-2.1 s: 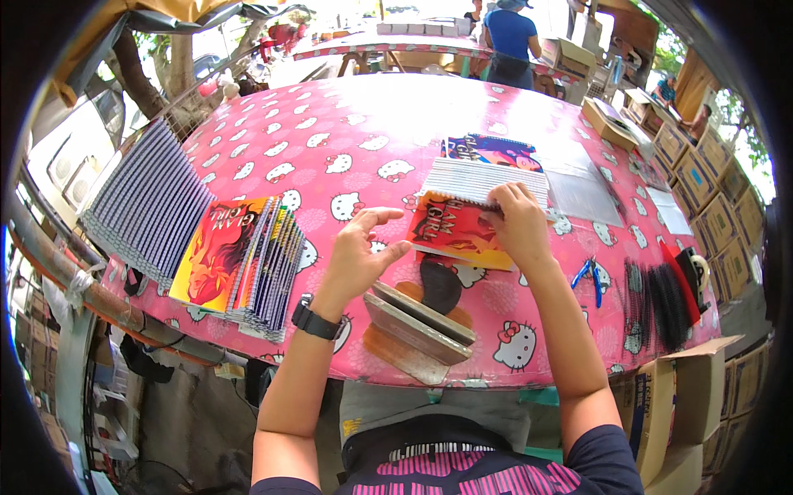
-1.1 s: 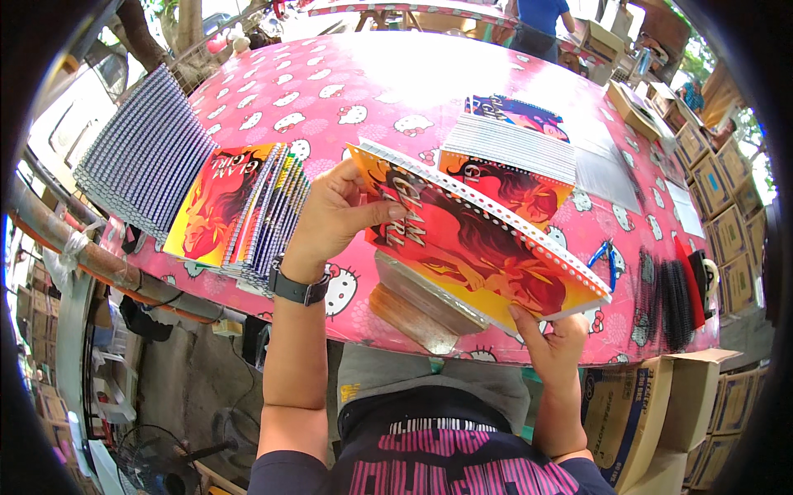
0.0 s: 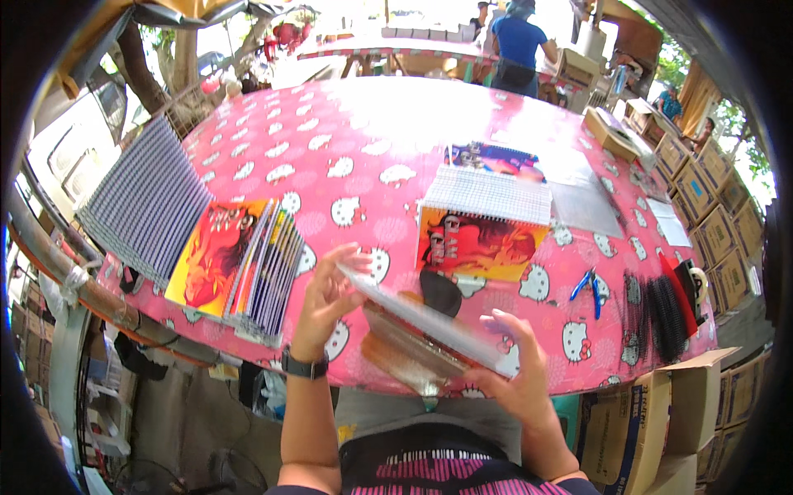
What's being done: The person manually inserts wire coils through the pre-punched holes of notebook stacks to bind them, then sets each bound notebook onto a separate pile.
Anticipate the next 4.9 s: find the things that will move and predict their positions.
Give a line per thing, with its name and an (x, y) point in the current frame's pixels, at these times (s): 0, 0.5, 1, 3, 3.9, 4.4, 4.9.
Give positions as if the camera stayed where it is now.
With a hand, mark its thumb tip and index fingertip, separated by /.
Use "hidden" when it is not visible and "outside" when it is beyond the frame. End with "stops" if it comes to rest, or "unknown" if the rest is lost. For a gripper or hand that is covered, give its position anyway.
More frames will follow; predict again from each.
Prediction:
orange Glam Girl notebook: (424, 322) (439, 329) (468, 321) (468, 321) (466, 322) (447, 313) (436, 306)
left hand: (367, 293)/(361, 247) (389, 276)/(397, 266) (158, 312)/(158, 299) (328, 300)/(298, 252) (370, 270)/(389, 260) (508, 345)/(521, 329) (518, 345)/(523, 333)
right hand: (466, 365)/(492, 319) (508, 331)/(510, 323) (296, 278)/(291, 260) (577, 338)/(573, 319) (657, 283)/(651, 286) (551, 345)/(548, 328) (542, 360)/(537, 340)

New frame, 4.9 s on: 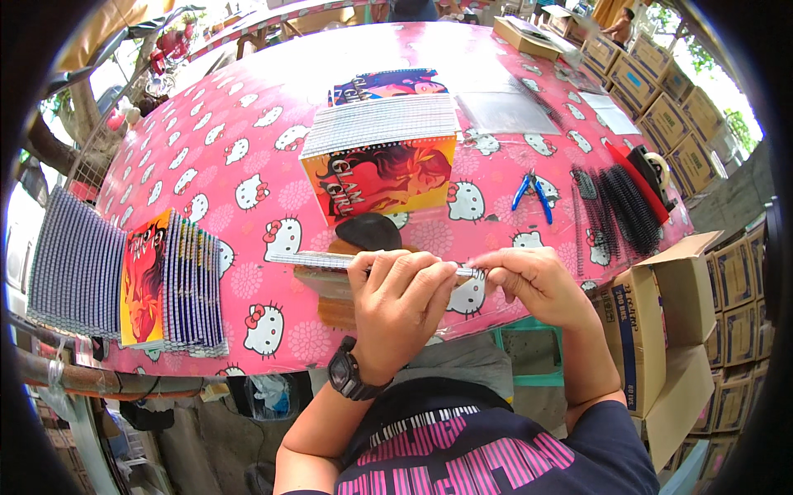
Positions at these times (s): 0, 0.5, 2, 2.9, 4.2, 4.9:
orange Glam Girl notebook: (347, 264) (344, 261) (376, 276) (370, 278) (378, 272) (414, 284)
black rubber pad: (369, 231) (369, 231) (466, 247) (410, 238) (333, 229) (482, 245)
black wire coil: (508, 275) (508, 292) (488, 295) (450, 278) (400, 274) (434, 284)
left hand: (452, 282)/(450, 267) (463, 291)/(465, 266) (430, 288)/(404, 233) (330, 269)/(287, 237) (299, 262)/(292, 238) (336, 269)/(327, 253)
right hand: (487, 290)/(475, 269) (410, 255)/(387, 229) (478, 259)/(454, 243) (398, 249)/(398, 234) (327, 225)/(329, 225) (495, 246)/(504, 212)

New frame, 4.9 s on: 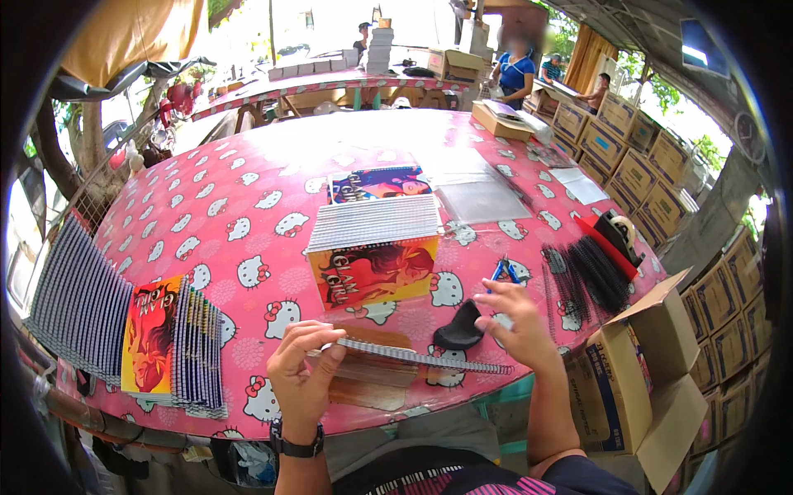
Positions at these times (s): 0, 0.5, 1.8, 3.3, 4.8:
orange Glam Girl notebook: (409, 358) (413, 373) (156, 334) stops
orange Glam Girl notebook: (374, 272) (374, 272) (374, 272) (348, 308) (354, 349)
left hand: (343, 346)/(337, 333) (391, 374)/(381, 368) (118, 363)/(107, 359) (294, 343)/(264, 308) (388, 354)/(348, 310)
right hand: (475, 326)/(481, 297) (393, 385)/(389, 354) (507, 290)/(503, 278) (416, 295)/(431, 276) (518, 305)/(511, 285)

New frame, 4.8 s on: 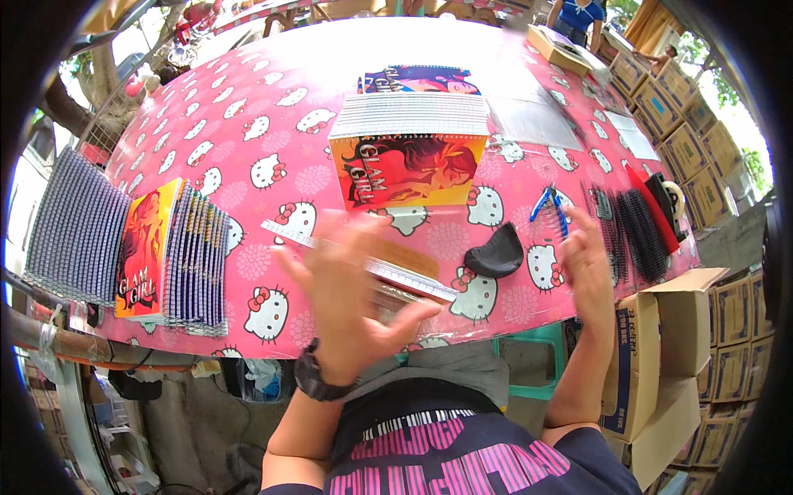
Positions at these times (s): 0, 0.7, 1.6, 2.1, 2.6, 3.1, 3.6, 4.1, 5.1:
orange Glam Girl notebook: (372, 266) (348, 259) (339, 259) (337, 251) (353, 260) (371, 267) (371, 268) (372, 264) (377, 250)
black rubber pad: (496, 252) (496, 252) (496, 252) (495, 255) (481, 256) (464, 240) (449, 252) (428, 241) (439, 264)
black wire coil: hidden (509, 296) (508, 299) (498, 310) (487, 305) (472, 291) (466, 297) (439, 289) (455, 291)
left hand: (413, 276)/(368, 215) (456, 289)/(449, 248) (446, 296)/(454, 279) (464, 298)/(458, 278) (444, 298)/(434, 260) (421, 289)/(397, 231) (408, 285)/(376, 220) (352, 251)/(272, 205) (365, 239)/(298, 190)
right hand: (566, 242)/(560, 217) (494, 299)/(483, 285) (480, 307)/(469, 278) (483, 275)/(497, 243) (537, 256)/(470, 254) (461, 240)/(469, 231) (453, 262)/(428, 247) (433, 245)/(401, 238) (441, 345)/(432, 285)

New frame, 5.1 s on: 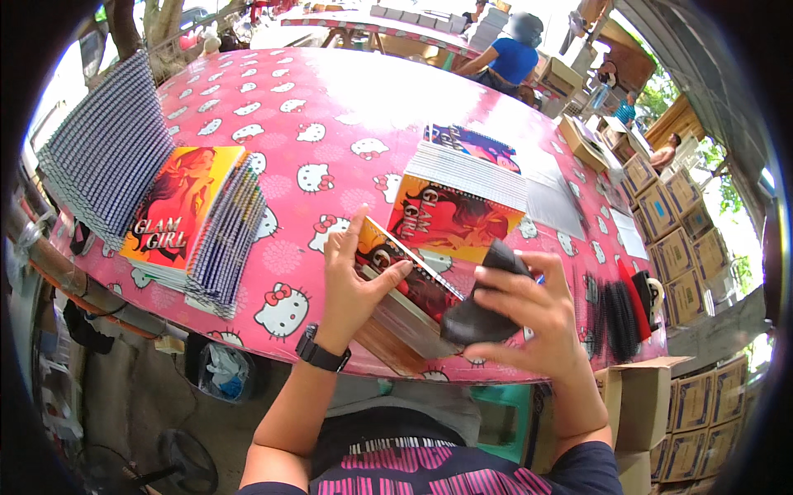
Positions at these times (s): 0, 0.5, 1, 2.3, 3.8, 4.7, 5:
orange Glam Girl notebook: (419, 282) (429, 298) (433, 301) (443, 303) (162, 193) (190, 199) (190, 199)
orange Glam Girl notebook: (454, 220) (454, 220) (454, 220) (454, 220) (454, 220) (459, 219) (462, 255)
black rubber pad: (486, 303) (475, 300) (458, 275) (442, 258) (444, 277) stops
black wire coil: (485, 329) (491, 331) (470, 311) (454, 301) (190, 193) hidden hidden
left hand: (409, 270)/(361, 207) (427, 293)/(351, 223) (412, 282)/(360, 228) (386, 259)/(385, 237) (197, 64)/(203, 67) (352, 231)/(338, 182) (387, 243)/(376, 198)
right hand: (466, 371)/(473, 319) (504, 306)/(465, 290) (479, 264)/(450, 276) (439, 281)/(438, 261) (549, 281)/(552, 261) (495, 200)/(498, 193) (530, 281)/(552, 256)

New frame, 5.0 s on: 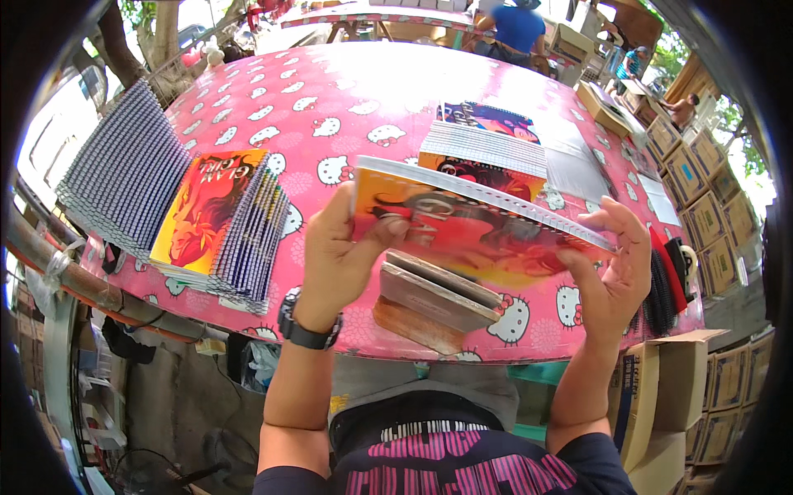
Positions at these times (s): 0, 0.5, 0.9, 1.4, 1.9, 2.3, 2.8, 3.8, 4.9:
orange Glam Girl notebook: (477, 230) (459, 253) (423, 277) (436, 284) (420, 272) (414, 266) (412, 268) (405, 264) (434, 276)
black rubber pad: (469, 255) (469, 255) (469, 255) (469, 255) (469, 255) (469, 255) (469, 255) (520, 272) (516, 276)
black wire coil: hidden hidden hidden hidden (561, 298) (551, 316) (541, 328) (540, 340) (532, 314)
left hand: (400, 225)/(385, 181) (384, 235)/(386, 206) (350, 229)/(364, 217) (353, 227)/(353, 209) (507, 311)/(508, 283) (502, 313)/(507, 295) (503, 318)/(511, 304) (505, 318)/(510, 290) (480, 305)/(479, 262)
right hand: (550, 252)/(570, 225) (505, 320)/(511, 302) (504, 292)/(486, 272) (608, 276)/(617, 261) (553, 305)/(550, 270) (533, 318)/(528, 299) (530, 303)/(517, 291) (522, 297)/(517, 275) (521, 292)/(517, 279)

